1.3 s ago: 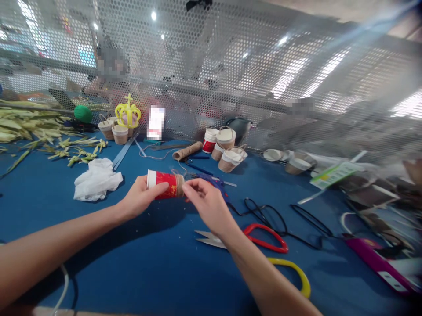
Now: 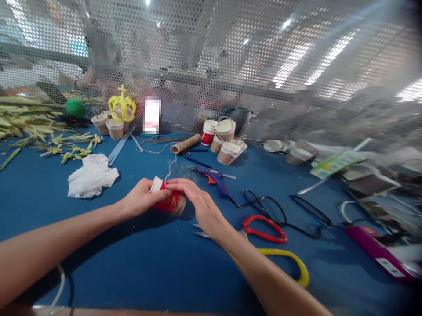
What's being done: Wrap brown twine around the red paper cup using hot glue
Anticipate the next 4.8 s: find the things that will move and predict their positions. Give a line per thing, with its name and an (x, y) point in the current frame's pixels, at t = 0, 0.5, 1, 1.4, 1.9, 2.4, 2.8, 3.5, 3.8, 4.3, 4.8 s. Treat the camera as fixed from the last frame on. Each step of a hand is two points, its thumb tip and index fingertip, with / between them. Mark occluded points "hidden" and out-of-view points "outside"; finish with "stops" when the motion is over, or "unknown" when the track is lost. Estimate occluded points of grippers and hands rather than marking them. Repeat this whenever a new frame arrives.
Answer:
red paper cup with twine wrap: (169, 198) (167, 196) (164, 193) stops
blue hot glue gun: (215, 178) (215, 178) (215, 169) (222, 178) (212, 192) (209, 197) (210, 197) (210, 191) (212, 191) (211, 192) (210, 197)
left hand: (174, 192)/(165, 201) (172, 189)/(168, 197) (170, 187)/(167, 193) (167, 186)/(165, 194) (168, 183)/(169, 190) (167, 183)/(169, 190) (168, 186)/(170, 192) (170, 188)/(161, 199) (169, 188)/(165, 199) (169, 188)/(167, 198) (170, 188)/(169, 196)
right hand: (186, 185)/(165, 189) (222, 170)/(218, 168) (216, 177)/(217, 176) (210, 185)/(209, 192) (203, 206)/(223, 224) (206, 208)/(205, 215) (205, 209)/(210, 223) (204, 201)/(226, 223) (205, 202)/(229, 225) (204, 204)/(229, 228) (204, 209)/(233, 235)

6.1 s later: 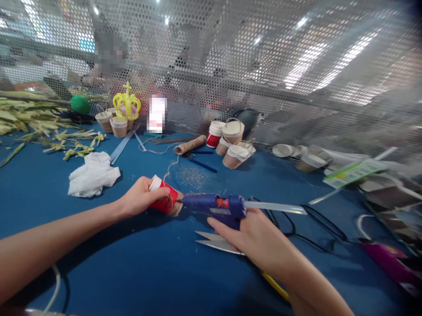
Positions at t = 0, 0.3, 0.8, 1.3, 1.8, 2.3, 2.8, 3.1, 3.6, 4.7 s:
red paper cup with twine wrap: (166, 197) (167, 198) (168, 198) (167, 199) (166, 198) (166, 193) (168, 194) (171, 201) (173, 206) (173, 206)
blue hot glue gun: (218, 206) (219, 197) (218, 195) (219, 197) (219, 205) (229, 175) (217, 179) (221, 184) stops
brown twine strand: (169, 168) (171, 169) (172, 168) (172, 169) (170, 168) (170, 166) (172, 166) (177, 173) (192, 189) (187, 181)
left hand: (172, 191)/(170, 201) (171, 194)/(168, 205) (171, 194)/(164, 207) (171, 194)/(166, 207) (172, 192)/(170, 202) (169, 189)/(165, 198) (171, 192)/(167, 202) (174, 204)/(162, 215) (178, 200)/(173, 207) (178, 207)/(177, 210)
right hand: (210, 215)/(232, 238) (208, 208)/(230, 232) (209, 207)/(229, 233) (208, 208)/(233, 233) (209, 215)/(235, 240) (222, 182)/(226, 189) (217, 179)/(220, 187) (176, 183)/(170, 194) (193, 175)/(192, 179) (184, 184)/(187, 194)

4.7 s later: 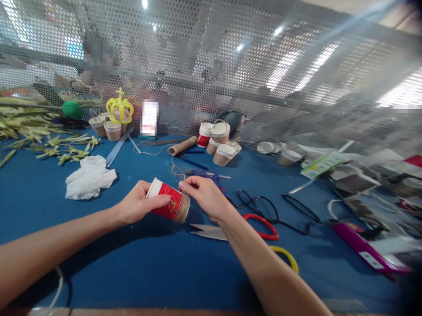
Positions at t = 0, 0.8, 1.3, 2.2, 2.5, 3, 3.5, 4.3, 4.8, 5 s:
red paper cup with twine wrap: (169, 200) (161, 188) stops
brown twine strand: (181, 178) (169, 168) stops
left hand: (174, 201)/(173, 204) (164, 176)/(168, 180) (165, 177)/(167, 182) (167, 181)/(170, 182) (167, 182)/(171, 183) (168, 184)/(172, 185) (169, 187)/(174, 186) (164, 176)/(167, 180) (165, 177)/(168, 181) (167, 179)/(170, 182)
right hand: (178, 181)/(181, 191) (176, 191)/(173, 188) (175, 191)/(174, 191) (175, 190)/(177, 192) (175, 190)/(177, 193) (176, 188)/(180, 193) (178, 187)/(181, 194) (175, 192)/(173, 189) (175, 192)/(175, 191) (176, 192)/(176, 192)

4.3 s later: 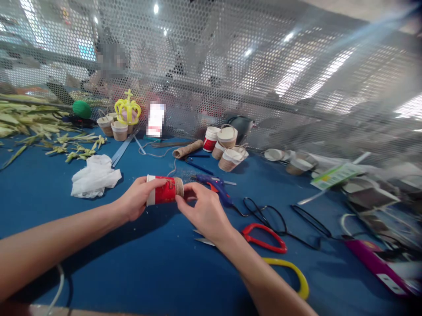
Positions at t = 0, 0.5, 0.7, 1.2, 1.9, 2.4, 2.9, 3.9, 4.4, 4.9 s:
red paper cup with twine wrap: (166, 190) (166, 190) (166, 191) (167, 188) (171, 196) (171, 202) (173, 205) (170, 194) (168, 188) (166, 194)
brown twine strand: (174, 170) (174, 170) (174, 170) (174, 169) (181, 177) (188, 184) (185, 181) (174, 171) (173, 168) (172, 168)
left hand: (169, 179)/(172, 183) (171, 181)/(173, 185) (172, 183)/(174, 185) (172, 185)/(175, 186) (177, 199)/(181, 197) (174, 204)/(176, 207) (176, 210)/(174, 210) (175, 197)/(175, 197) (172, 177)/(174, 183) (177, 187)/(175, 190)
right hand: (179, 196)/(177, 193) (179, 196)/(179, 195) (180, 196)/(180, 196) (180, 193)/(183, 195) (190, 178)/(182, 187) (184, 185)/(181, 191) (181, 189)/(178, 195) (187, 179)/(179, 187) (182, 187)/(181, 178) (180, 194)/(167, 184)

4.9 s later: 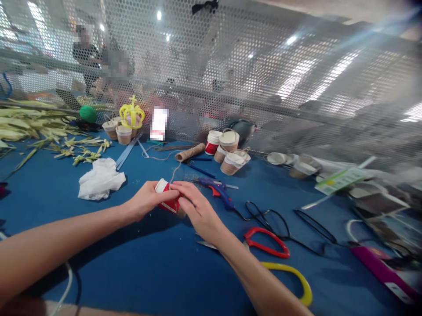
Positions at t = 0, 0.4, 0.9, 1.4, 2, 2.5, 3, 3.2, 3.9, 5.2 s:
blue hot glue gun: (218, 189) (217, 187) (216, 186) (232, 174) (214, 205) (206, 212) (203, 215) (204, 214) (204, 213) (212, 206)
brown twine strand: (175, 172) (172, 172) (172, 171) (171, 172) (168, 167) (167, 169) (167, 169) (167, 168) (167, 168) (171, 171)
left hand: (180, 191)/(177, 193) (177, 188)/(175, 192) (176, 192)/(173, 197) (176, 191)/(172, 197) (170, 185)/(171, 192) (170, 185)/(173, 192) (171, 184)/(171, 192) (170, 184)/(170, 192) (170, 187)/(174, 194) (173, 191)/(174, 195)
right hand: (182, 197)/(170, 187) (205, 175)/(201, 179) (224, 193)/(225, 194) (221, 185)/(221, 186) (202, 213)/(208, 225) (199, 217)/(205, 224) (200, 218)/(203, 229) (201, 218)/(204, 228) (201, 217)/(205, 226) (207, 213)/(207, 224)

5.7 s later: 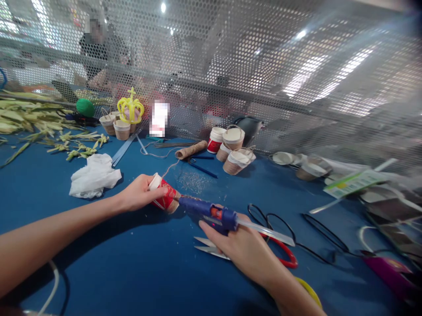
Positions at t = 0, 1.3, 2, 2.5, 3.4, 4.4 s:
red paper cup with twine wrap: (165, 195) (166, 196) (166, 197) (165, 195) (169, 196) (172, 206)
blue hot glue gun: (212, 213) (214, 208) (215, 205) (215, 209) (215, 186) hidden
brown twine strand: (169, 168) (170, 168) (171, 169) (169, 167) (172, 169) (193, 192)
left hand: (171, 190)/(174, 194) (171, 191)/(171, 197) (170, 192)/(172, 198) (171, 191)/(174, 195) (173, 194)/(169, 201) (178, 200)/(173, 205)
right hand: (206, 217)/(205, 228) (212, 223)/(198, 223) (203, 214)/(220, 238) (207, 228)/(209, 239) (211, 188)/(216, 198) (195, 177)/(193, 181)

